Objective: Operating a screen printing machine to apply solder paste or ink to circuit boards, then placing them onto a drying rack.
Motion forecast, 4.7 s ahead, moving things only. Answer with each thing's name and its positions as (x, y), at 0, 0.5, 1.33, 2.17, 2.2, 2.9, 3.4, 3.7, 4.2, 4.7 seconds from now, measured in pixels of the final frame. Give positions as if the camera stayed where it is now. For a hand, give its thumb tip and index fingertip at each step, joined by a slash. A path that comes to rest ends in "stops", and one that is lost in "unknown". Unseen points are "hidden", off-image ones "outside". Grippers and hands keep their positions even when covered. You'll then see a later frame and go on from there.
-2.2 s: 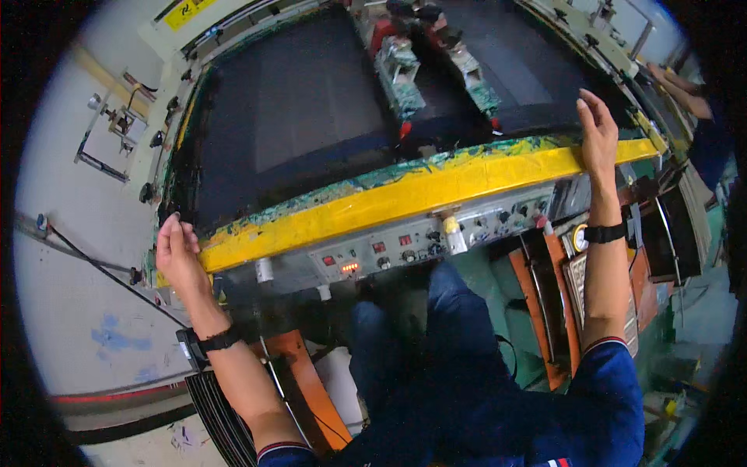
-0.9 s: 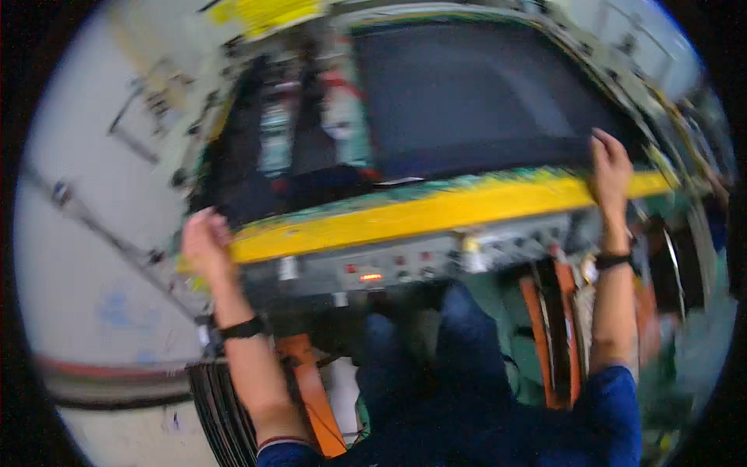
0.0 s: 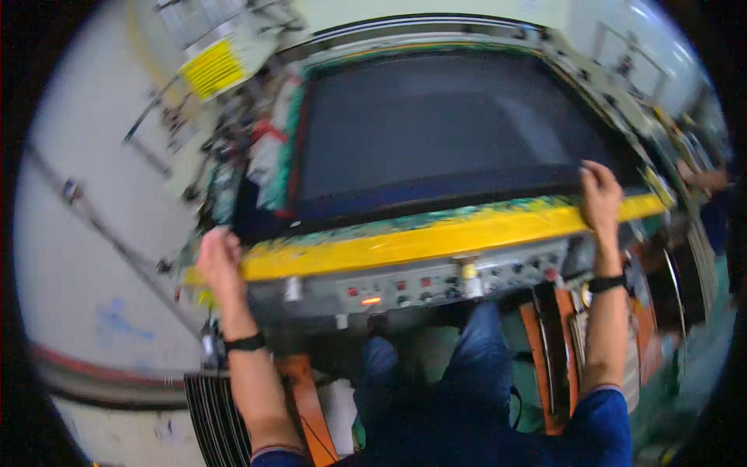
left hand: (217, 232)/(226, 229) (204, 240)/(217, 240) (210, 236)/(220, 236) (207, 241)/(219, 243) (205, 243)/(218, 245) (207, 242)/(218, 242) (203, 243)/(214, 244) (211, 236)/(222, 236) (219, 224)/(234, 226) (202, 247)/(223, 248)
right hand: (587, 172)/(588, 163) (578, 158)/(578, 149) (575, 173)/(578, 159) (577, 173)/(579, 155) (577, 173)/(578, 155) (580, 174)/(581, 157) (531, 200)/(534, 192) (530, 204)/(533, 199) (556, 194)/(555, 183) (540, 184)/(540, 175)

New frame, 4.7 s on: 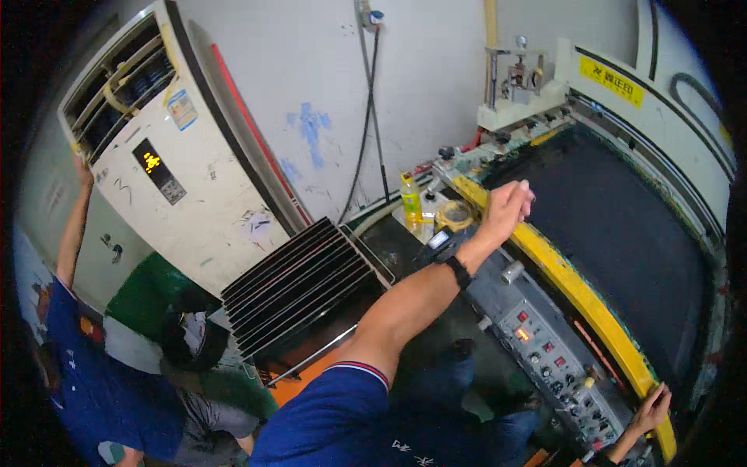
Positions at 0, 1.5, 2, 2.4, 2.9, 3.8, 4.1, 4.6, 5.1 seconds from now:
circuit board coated with black ink: hidden (624, 268) (633, 266) (630, 259) (636, 310) (650, 288) (645, 270) stops
left hand: (524, 184)/(530, 201) (564, 197)/(564, 198) (576, 185)/(576, 188) (548, 191)/(550, 194) (500, 218)/(511, 207) (582, 197)/(588, 191) (580, 206)/(587, 195) (570, 215)/(579, 201) (575, 218)/(584, 202)
right hand: (660, 390)/(665, 386) (631, 446)/(633, 444) (689, 386)/(690, 380) (705, 325)/(698, 310) (678, 416)/(690, 399) (699, 374)/(694, 367) (700, 346)/(697, 343) stops

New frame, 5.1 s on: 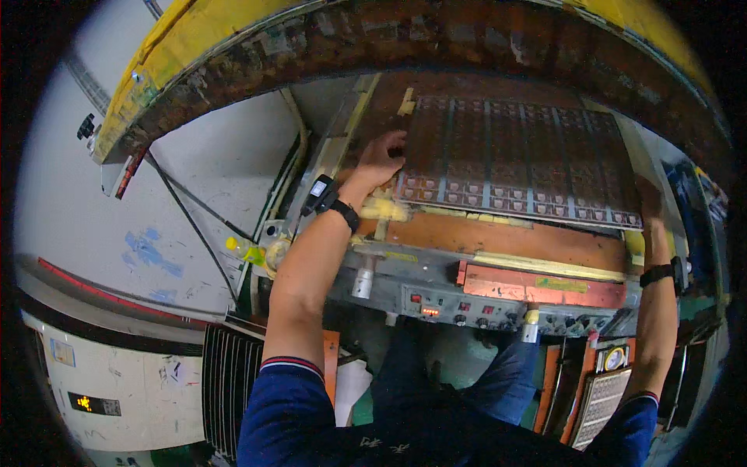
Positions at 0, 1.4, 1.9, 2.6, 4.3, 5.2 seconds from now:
left hand: (403, 160)/(404, 135) (392, 201)/(392, 180) (393, 199)/(392, 181) (389, 198)/(390, 182) (276, 167)/(292, 164) (308, 199)/(315, 194)
right hand: (638, 180)/(634, 175) (627, 178)/(626, 172) (626, 184)/(623, 180) (623, 239)/(626, 225) (650, 306)/(658, 300) (636, 317)/(639, 312)

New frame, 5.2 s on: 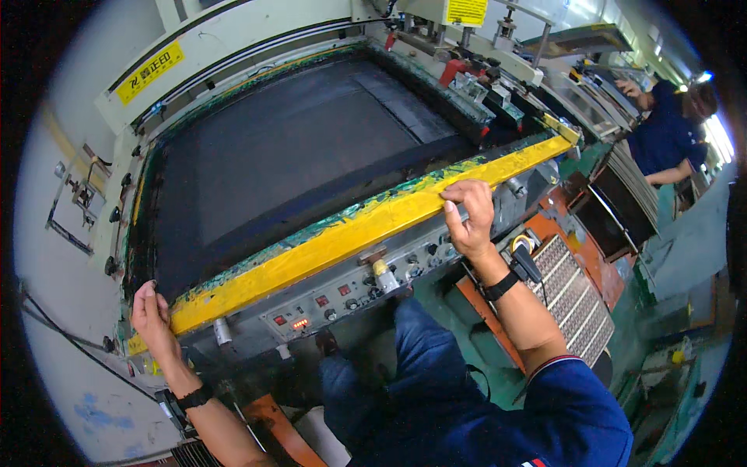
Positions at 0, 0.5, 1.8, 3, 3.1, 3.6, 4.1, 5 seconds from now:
left hand: (147, 287)/(151, 282) (149, 290)/(152, 284) (153, 291)/(155, 285) (157, 287)/(160, 281) (154, 301)/(156, 293) (163, 285)/(165, 281) (159, 273)/(162, 267) (135, 281)/(134, 274)
right hand: (452, 203)/(451, 197) (445, 203)/(446, 197) (449, 206)/(450, 197) (456, 196)/(451, 188) (448, 198)/(442, 187) (471, 188)/(467, 179) (469, 201)/(468, 190) (517, 282)/(517, 267)

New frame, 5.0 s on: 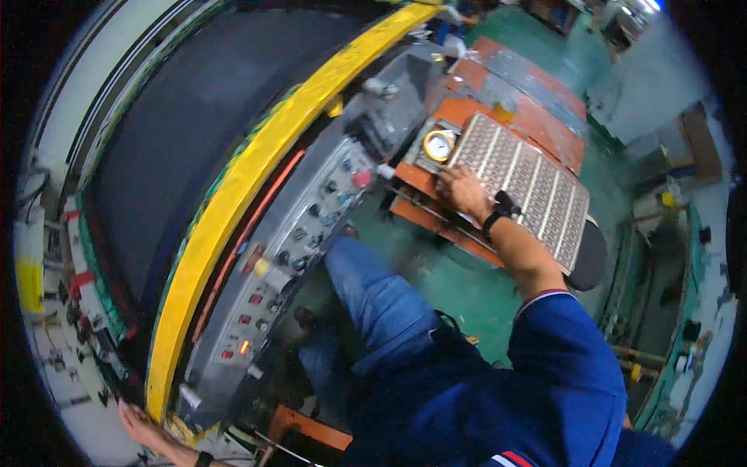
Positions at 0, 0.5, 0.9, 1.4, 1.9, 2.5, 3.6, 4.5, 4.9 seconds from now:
copper patterned circuit board: (519, 193) (525, 198) (521, 218) (457, 252) (306, 383) (274, 382) (271, 376) (250, 367) (374, 122)
left hand: (123, 406)/(120, 399) (121, 406)/(119, 398) (334, 304)/(329, 288) (374, 285)/(380, 273) (232, 397)/(228, 384) (224, 414)/(235, 406) (226, 415)/(237, 400) (232, 418)/(244, 413) (165, 376)/(170, 366)
right hand: (447, 190)/(441, 173) (451, 221)/(442, 208) (467, 248)/(458, 234) (545, 230)/(562, 212) (505, 202)/(479, 219) (444, 227)/(428, 247) (407, 246)/(389, 252) (399, 244)/(385, 232) (573, 99)/(550, 87)

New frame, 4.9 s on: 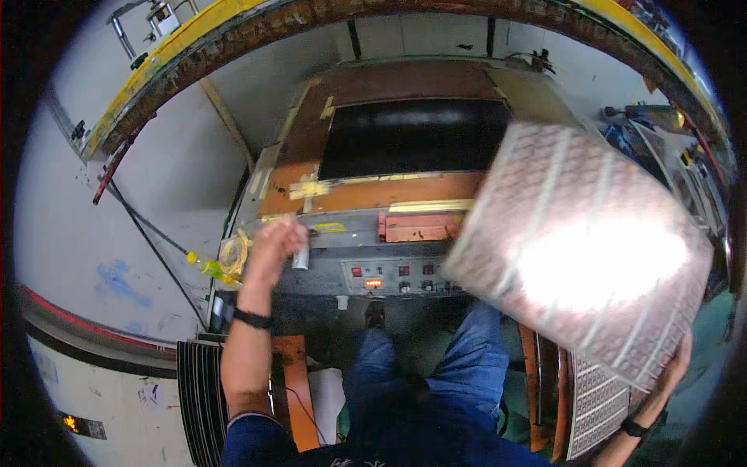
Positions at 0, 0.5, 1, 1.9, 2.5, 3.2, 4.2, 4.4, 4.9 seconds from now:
circuit board coated with black ink: (414, 137) (414, 137) (430, 134) (205, 241) stops
copper patterned circuit board: (584, 251) (651, 217) (646, 217) (439, 117) (431, 138) (430, 145) stops
left hand: (287, 220)/(298, 222) (309, 145)/(311, 146) (317, 132)/(321, 136) (136, 338)/(139, 334) stops
right hand: (687, 337)/(682, 320) (702, 296)/(706, 289) (700, 301)/(706, 293) (566, 136)/(566, 136) (544, 131)/(539, 132) (541, 131)/(535, 132) stops

